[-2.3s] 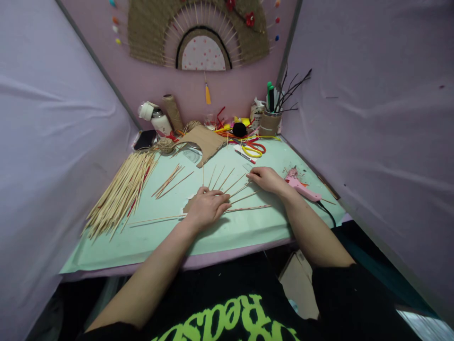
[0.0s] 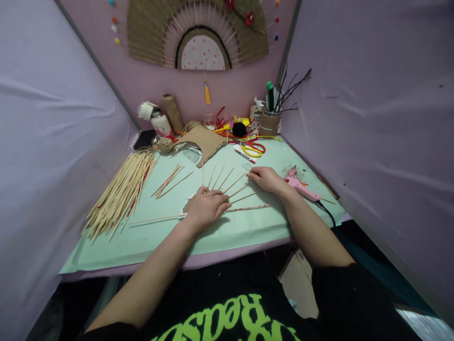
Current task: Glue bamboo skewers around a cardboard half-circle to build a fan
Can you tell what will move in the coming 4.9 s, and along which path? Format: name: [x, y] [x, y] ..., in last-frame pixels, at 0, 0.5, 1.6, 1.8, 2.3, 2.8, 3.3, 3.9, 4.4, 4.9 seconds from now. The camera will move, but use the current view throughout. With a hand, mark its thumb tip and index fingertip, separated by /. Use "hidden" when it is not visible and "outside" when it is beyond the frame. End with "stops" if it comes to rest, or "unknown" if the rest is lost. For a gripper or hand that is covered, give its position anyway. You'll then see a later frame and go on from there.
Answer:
pink hot glue gun: [303, 189] [303, 189] [303, 189] [303, 189] [303, 189] [297, 186] [295, 182] [239, 191] [229, 197] [230, 196]
short bamboo skewer: [235, 183] [235, 183] [235, 183] [235, 183] [235, 183] [236, 181] [224, 164] [198, 181] stops
left hand: [229, 201]/[229, 202] [228, 201]/[230, 202] [205, 183]/[212, 183] [210, 179]/[211, 177] [226, 185]/[228, 184] [227, 186]/[229, 186] [220, 173]/[224, 170] [203, 183]/[202, 181] stops
right hand: [247, 174]/[249, 181] [247, 174]/[250, 181] [248, 173]/[250, 180] [248, 173]/[251, 180] [262, 164]/[262, 171] [295, 188]/[302, 181] [292, 184]/[296, 184] [245, 190]/[244, 201] [235, 195]/[240, 207] [235, 195]/[240, 208]

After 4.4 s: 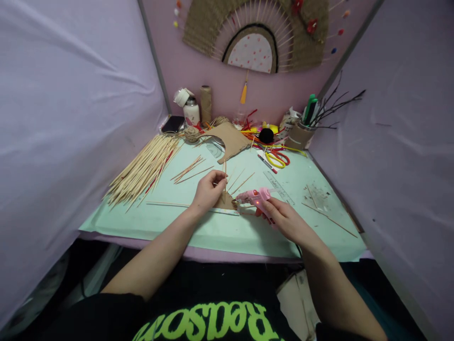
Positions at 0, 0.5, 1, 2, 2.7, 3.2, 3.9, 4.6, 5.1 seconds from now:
pink hot glue gun: [260, 200] [259, 199] [260, 198] [260, 195] [321, 194] [324, 198] [327, 204] stops
short bamboo skewer: [226, 177] [225, 177] [226, 177] [226, 177] [243, 170] [257, 180] [257, 185] [255, 187] [252, 188]
left hand: [226, 180]/[226, 178] [226, 181]/[227, 178] [226, 181]/[226, 179] [226, 180]/[227, 178] [240, 176]/[240, 174] [248, 187]/[251, 187] [247, 188]/[251, 189] stops
right hand: [261, 199]/[260, 213] [260, 199]/[260, 213] [261, 198]/[261, 212] [260, 195]/[263, 209] [319, 197]/[323, 190] [291, 180]/[287, 172] [262, 172]/[264, 175] [260, 173]/[262, 175] [258, 178]/[259, 178]

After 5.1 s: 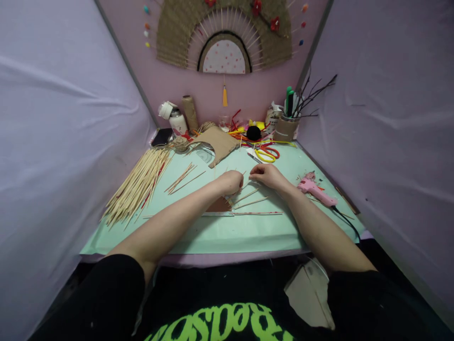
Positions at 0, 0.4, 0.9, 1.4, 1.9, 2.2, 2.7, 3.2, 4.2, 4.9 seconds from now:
left hand: [237, 191]/[240, 189] [237, 192]/[240, 189] [237, 185]/[241, 182] [226, 197]/[233, 197] [228, 199]/[235, 198] stops

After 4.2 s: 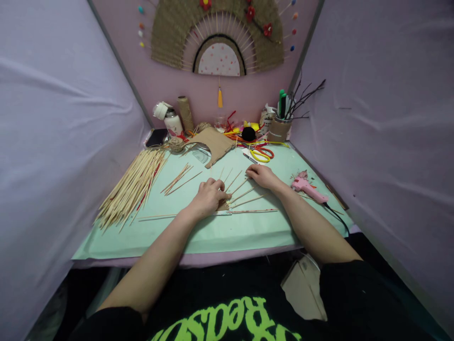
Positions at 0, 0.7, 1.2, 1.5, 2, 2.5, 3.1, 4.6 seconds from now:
left hand: [228, 198]/[231, 198] [228, 198]/[231, 199] [228, 198]/[231, 198] [228, 198]/[231, 198] [228, 198]/[232, 197] [228, 197]/[231, 198] [228, 197]/[231, 197] [220, 192]/[230, 190]
right hand: [248, 171]/[246, 175] [247, 171]/[246, 175] [247, 171]/[247, 175] [247, 171]/[246, 175] [248, 171]/[247, 175] [247, 171]/[246, 175] [248, 171]/[246, 176] [259, 195]/[248, 180]

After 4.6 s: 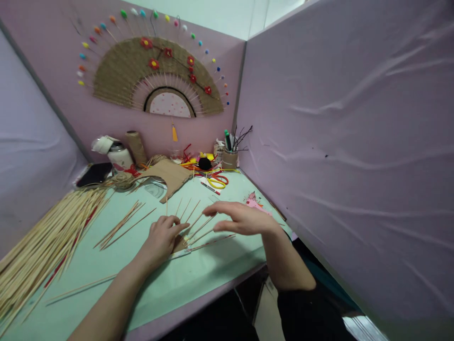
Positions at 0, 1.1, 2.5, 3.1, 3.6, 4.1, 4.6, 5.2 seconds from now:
left hand: [178, 231]/[189, 227] [167, 231]/[182, 223] [184, 239]/[194, 227] stops
right hand: [212, 230]/[201, 216] [214, 184]/[214, 190] [208, 199]/[209, 205] stops

